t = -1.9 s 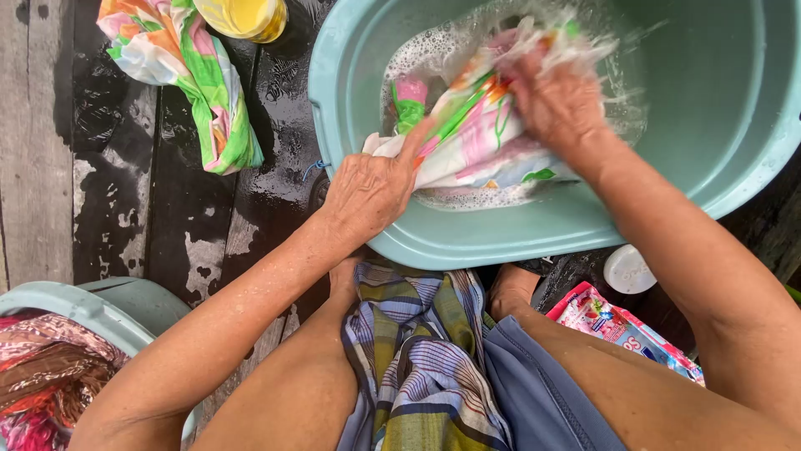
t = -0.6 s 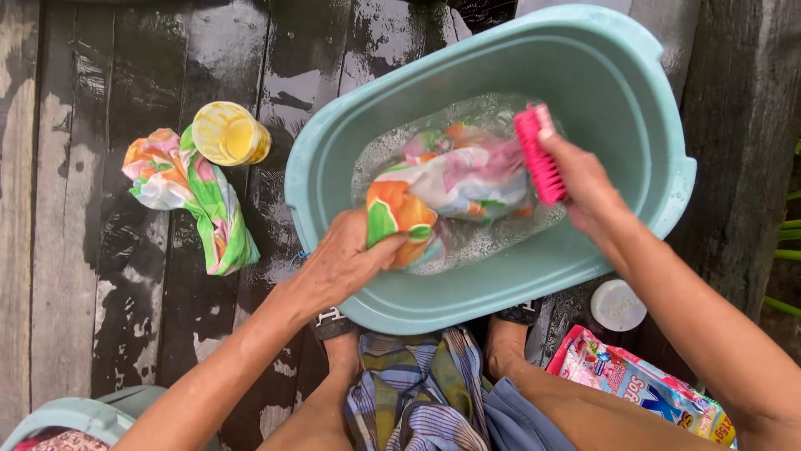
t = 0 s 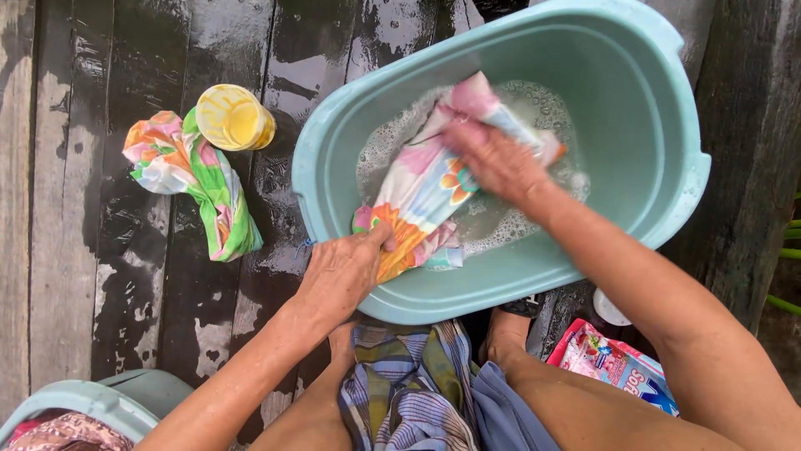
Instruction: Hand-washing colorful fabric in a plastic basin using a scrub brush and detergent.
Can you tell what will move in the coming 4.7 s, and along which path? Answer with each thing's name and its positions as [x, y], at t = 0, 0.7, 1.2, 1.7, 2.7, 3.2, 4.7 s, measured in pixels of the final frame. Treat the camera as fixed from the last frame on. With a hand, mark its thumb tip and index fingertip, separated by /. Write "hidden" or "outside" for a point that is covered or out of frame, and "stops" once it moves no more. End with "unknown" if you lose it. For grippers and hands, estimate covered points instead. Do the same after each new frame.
colorful floral cloth: [432, 182] [450, 180] [443, 184] [434, 188] [445, 179] [473, 146] [457, 175]
pink scrub brush: [473, 140] [524, 107] [511, 108] [491, 117] [535, 176] [627, 129] [517, 112]
left hand: [371, 247]/[380, 232] [372, 258]/[370, 242] [374, 259]/[376, 247] [366, 262]/[379, 244] [357, 161]/[394, 120] [412, 198]/[384, 160] [382, 249]/[371, 254]
right hand: [465, 158]/[448, 131] [502, 118]/[503, 95] [494, 116]/[494, 89] [473, 152]/[458, 120] [546, 150]/[524, 161] [649, 116]/[627, 117] [502, 124]/[497, 94]

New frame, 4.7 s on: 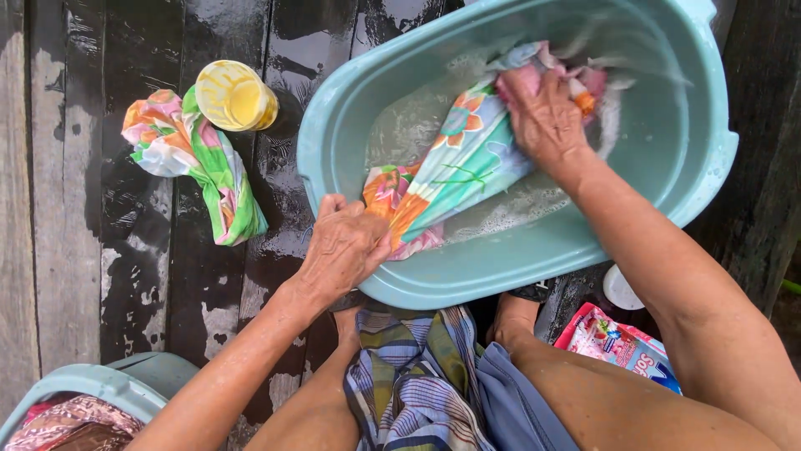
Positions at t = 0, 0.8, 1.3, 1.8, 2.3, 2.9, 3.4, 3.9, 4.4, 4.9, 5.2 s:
colorful floral cloth: [463, 157] [493, 139] [513, 126] [461, 166] [461, 158] [464, 161] [482, 145] [472, 115] [552, 97] [504, 115] [480, 119]
pink scrub brush: [526, 90] [426, 166] [462, 130] [513, 103] [545, 84] [549, 103] [566, 160] [638, 120] [761, 253] [736, 89] [419, 160]
left hand: [386, 234]/[374, 239] [391, 229]/[381, 234] [388, 237]/[378, 240] [387, 240]/[374, 245] [384, 243]/[371, 246] [385, 237]/[374, 239] [423, 146]/[422, 106] [468, 190]/[431, 101] [440, 121]/[436, 72] [381, 137]/[392, 118] [356, 175]/[348, 143]
right hand: [510, 103]/[505, 71] [422, 187]/[407, 156] [455, 153]/[442, 123] [497, 115]/[494, 80] [529, 93]/[536, 56] [548, 92]/[559, 58] [585, 132]/[554, 144] [684, 88]/[619, 97] outside/[755, 153] [773, 49]/[727, 43] [431, 161]/[436, 107]

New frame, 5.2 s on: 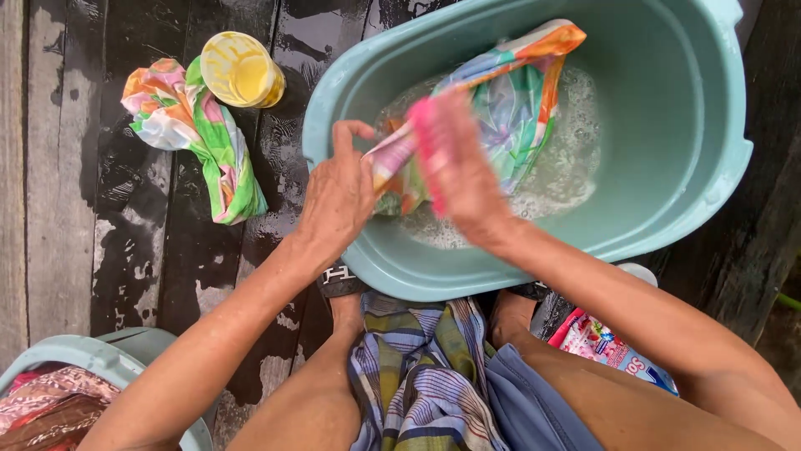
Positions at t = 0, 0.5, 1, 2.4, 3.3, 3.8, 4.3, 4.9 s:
colorful floral cloth: [501, 113] [461, 148] [472, 142] [459, 160] [495, 144] [480, 156] [480, 155] [451, 158]
pink scrub brush: [434, 150] [502, 98] [546, 90] [496, 102] [395, 175] [601, 116] [588, 135] [517, 97]
left hand: [369, 161]/[363, 127] [386, 193]/[389, 177] [363, 226]/[371, 210] [358, 238]/[367, 229] [359, 240]/[371, 225] [441, 153]/[415, 102] [472, 74]/[470, 83] [366, 189]/[370, 167]
right hand: [446, 153]/[455, 97] [483, 123]/[485, 78] [514, 121]/[514, 80] [489, 124]/[469, 96] [416, 185]/[397, 161] [609, 104]/[620, 95] [605, 112]/[583, 120] [500, 124]/[521, 77]

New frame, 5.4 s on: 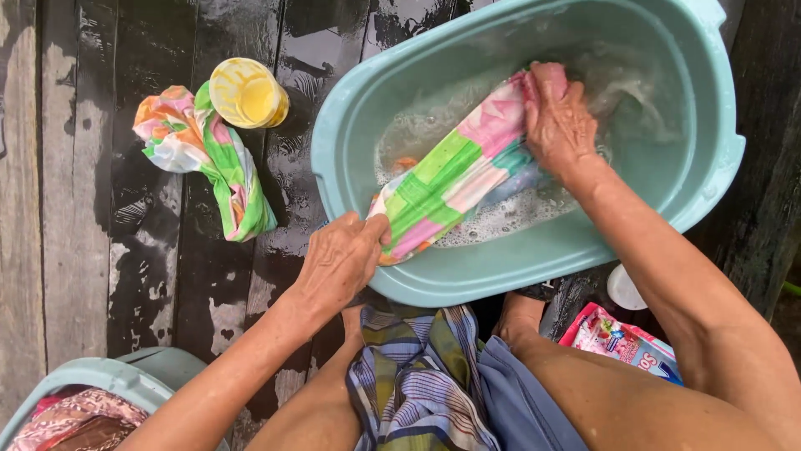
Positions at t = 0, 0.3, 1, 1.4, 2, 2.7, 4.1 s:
colorful floral cloth: [457, 169] [488, 144] [452, 178] [442, 180] [446, 174] [409, 201] [482, 137]
pink scrub brush: [547, 90] [433, 163] [533, 98] [474, 132] [522, 102] [548, 159] [433, 158]
left hand: [374, 247]/[380, 238] [370, 246]/[373, 244] [368, 255]/[369, 255] [366, 260]/[368, 258] [357, 261]/[362, 253] [475, 177]/[458, 104] [349, 234]/[348, 216]
right hand: [517, 106]/[519, 70] [432, 184]/[410, 166] [511, 111]/[509, 87] [468, 152]/[454, 128] [509, 121]/[497, 96] [567, 136]/[524, 116] [424, 164]/[424, 151]

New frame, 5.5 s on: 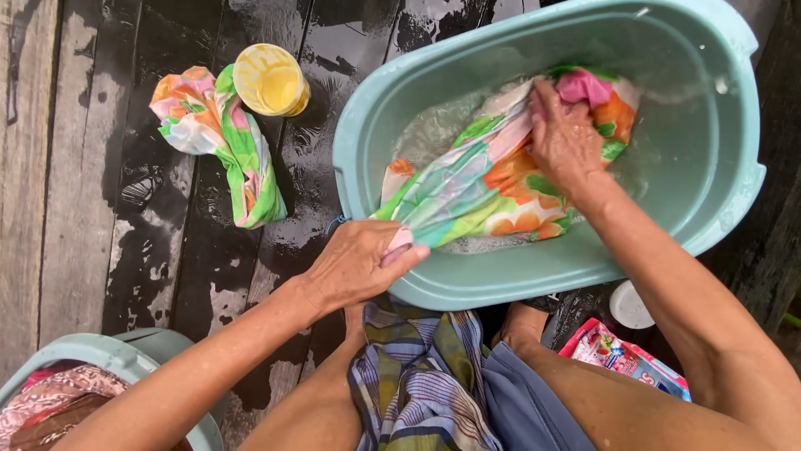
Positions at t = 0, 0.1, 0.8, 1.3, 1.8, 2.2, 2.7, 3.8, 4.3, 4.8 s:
colorful floral cloth: [494, 169] [536, 157] [512, 152] [496, 159] [479, 165] [489, 159] [504, 164] [468, 169] [506, 140] [496, 154]
pink scrub brush: [544, 110] [464, 145] [442, 167] [426, 195] [605, 158] [583, 190] [706, 153] [497, 138] [470, 167] [417, 182]
left hand: [421, 248]/[394, 255] [429, 257]/[402, 251] [420, 260]/[387, 267] [415, 264]/[383, 267] [381, 154]/[346, 122] [408, 198]/[408, 158] [411, 205]/[426, 192] [403, 244]/[391, 242] [398, 241]/[386, 241] [391, 246]/[379, 245]
right hand: [526, 122]/[524, 90] [458, 172]/[445, 141] [449, 183]/[429, 161] [437, 206]/[421, 181] [619, 138]/[597, 132] [599, 171]/[561, 167] [702, 136]/[660, 129] [497, 166]/[481, 124] [468, 181]/[452, 149] [437, 195]/[417, 160]

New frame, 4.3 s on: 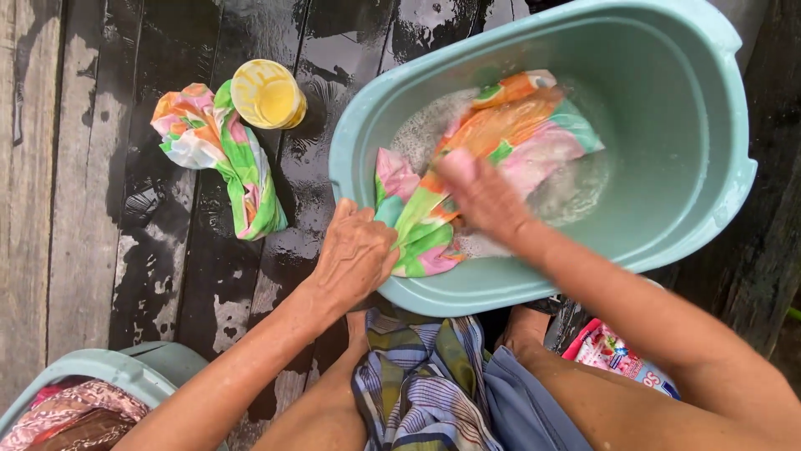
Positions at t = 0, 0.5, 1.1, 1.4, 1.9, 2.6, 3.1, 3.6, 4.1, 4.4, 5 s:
colorful floral cloth: [494, 144] [485, 158] [504, 138] [476, 170] [457, 157] [524, 144] [469, 146] [544, 138] [480, 161] [527, 176] [564, 134]
pink scrub brush: [459, 172] [409, 187] [459, 157] [587, 108] [467, 227] [467, 227] [467, 227] [467, 227] [467, 227] [467, 227] hidden
left hand: [392, 246]/[381, 247] [386, 251]/[373, 251] [387, 260]/[372, 256] [371, 244]/[360, 231] [436, 232]/[438, 174] [447, 103]/[439, 91] [483, 192]/[457, 145] [416, 122]/[432, 122] [559, 235]/[583, 210] [613, 343]/[639, 328] [510, 233]/[538, 199]
right hand: [461, 184]/[443, 154] [431, 200]/[409, 166] [457, 176]/[440, 151] [566, 126]/[564, 91] [523, 186]/[522, 177] [617, 79]/[622, 61] [543, 144]/[553, 116] [797, 37]/[769, 54] [501, 191]/[497, 181] [502, 170]/[495, 162] [529, 180]/[521, 172]

